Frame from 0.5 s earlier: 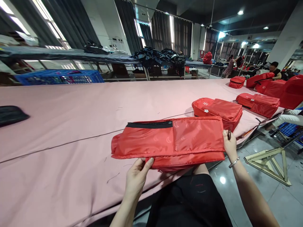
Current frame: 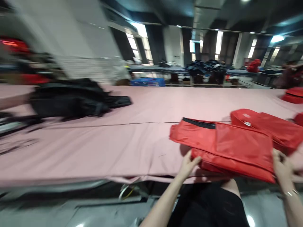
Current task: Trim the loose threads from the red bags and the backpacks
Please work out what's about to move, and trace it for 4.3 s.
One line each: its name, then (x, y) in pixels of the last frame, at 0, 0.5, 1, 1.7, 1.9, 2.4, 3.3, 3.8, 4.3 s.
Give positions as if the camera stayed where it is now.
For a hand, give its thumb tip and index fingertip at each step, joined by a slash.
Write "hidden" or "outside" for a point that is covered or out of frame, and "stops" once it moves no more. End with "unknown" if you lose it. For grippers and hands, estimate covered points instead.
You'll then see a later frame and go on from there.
red backpack: (225, 148) (224, 146) (205, 149) (196, 148) (192, 149) (194, 148) (199, 151) (197, 148) (199, 140)
black thread snips: (281, 158) (267, 166) (251, 178) (249, 170) (248, 180) (249, 181) (253, 149) (248, 146) (230, 154)
left hand: (201, 158)/(198, 151) (185, 136)/(183, 134) (192, 146)/(190, 145) (204, 172)/(202, 172) (207, 183)/(205, 182) (203, 186)/(200, 182) (206, 146)/(206, 146) (211, 151)/(210, 145) (209, 152)/(212, 152)
right hand: (263, 147)/(264, 153) (252, 160)/(255, 166) (244, 171)/(245, 178) (245, 168)/(245, 172) (245, 175)/(243, 177) (243, 174)/(244, 180) (251, 148)/(250, 154) (246, 149)/(248, 145) (234, 156)/(233, 152)

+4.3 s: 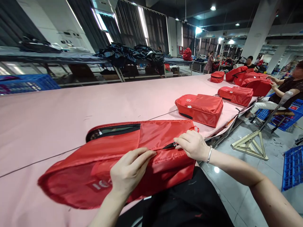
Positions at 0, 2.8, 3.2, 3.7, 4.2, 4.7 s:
red backpack: (128, 151) (141, 152) (140, 147) (144, 148) (163, 135) (165, 135)
black thread snips: (171, 146) (184, 121) (190, 133) (194, 129) (192, 158) (180, 176)
left hand: (149, 156)/(154, 155) (93, 199)/(92, 206) (91, 202)/(90, 208) (102, 203)/(101, 213) (163, 187)/(166, 183) (158, 177)/(161, 172)
right hand: (175, 145)/(175, 142) (185, 122)/(183, 113) (186, 134)/(187, 130) (192, 130)/(192, 129) (188, 162)/(189, 157) (180, 182)/(181, 173)

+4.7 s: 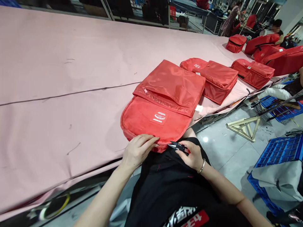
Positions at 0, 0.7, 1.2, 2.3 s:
left hand: (154, 144)/(158, 139) (162, 137)/(160, 139) (162, 137)/(160, 139) (165, 145)/(163, 143)
right hand: (177, 153)/(179, 144) (176, 149)/(175, 144) (177, 146)/(172, 144) (178, 149)/(176, 145)

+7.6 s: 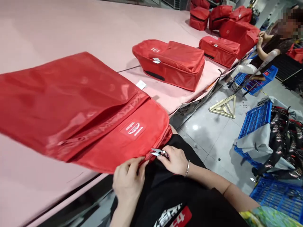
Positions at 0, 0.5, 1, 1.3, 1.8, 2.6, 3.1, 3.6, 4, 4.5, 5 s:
black thread snips: (160, 153) (158, 151) (158, 151) (162, 154) (166, 147) (161, 149) (160, 149) stops
left hand: (146, 161)/(142, 159) (145, 160)/(143, 160) (147, 157)/(141, 157) (151, 155)/(146, 155) (155, 149)/(153, 149) (151, 150)/(150, 151) (152, 149)/(150, 151) (136, 160)/(140, 163) unknown
right hand: (159, 157)/(162, 154) (157, 155)/(160, 155) (158, 143)/(160, 153) (161, 144)/(161, 156) (164, 150)/(166, 152) (159, 152)/(166, 152) stops

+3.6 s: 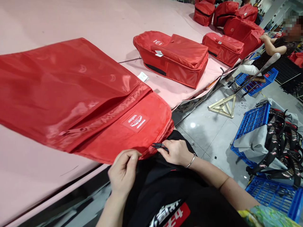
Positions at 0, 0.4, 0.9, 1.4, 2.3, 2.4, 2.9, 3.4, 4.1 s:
red backpack: (85, 101) (85, 101) (84, 101) (84, 101) (85, 101) (85, 101) (84, 101) (82, 102) (78, 103)
black thread snips: (160, 146) (159, 147) (159, 147) (160, 147) (159, 150) (157, 150) (160, 148) (155, 149) (154, 149)
right hand: (157, 151)/(164, 149) (156, 151)/(161, 148) (158, 149)/(161, 153) (157, 150)/(160, 153) (157, 154)/(162, 152) (155, 155)/(161, 153) (157, 152)/(163, 151) (154, 154)/(161, 150) (154, 154)/(159, 150)

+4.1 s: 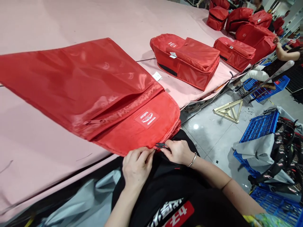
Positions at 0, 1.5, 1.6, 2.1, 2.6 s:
left hand: (152, 152)/(151, 152) (152, 143)/(151, 146) (152, 143)/(151, 146) (156, 143)/(155, 143) (154, 142)/(153, 145)
right hand: (161, 150)/(166, 147) (160, 151)/(167, 150) (160, 151)/(166, 150) (165, 149)/(171, 150) (162, 149)/(167, 149)

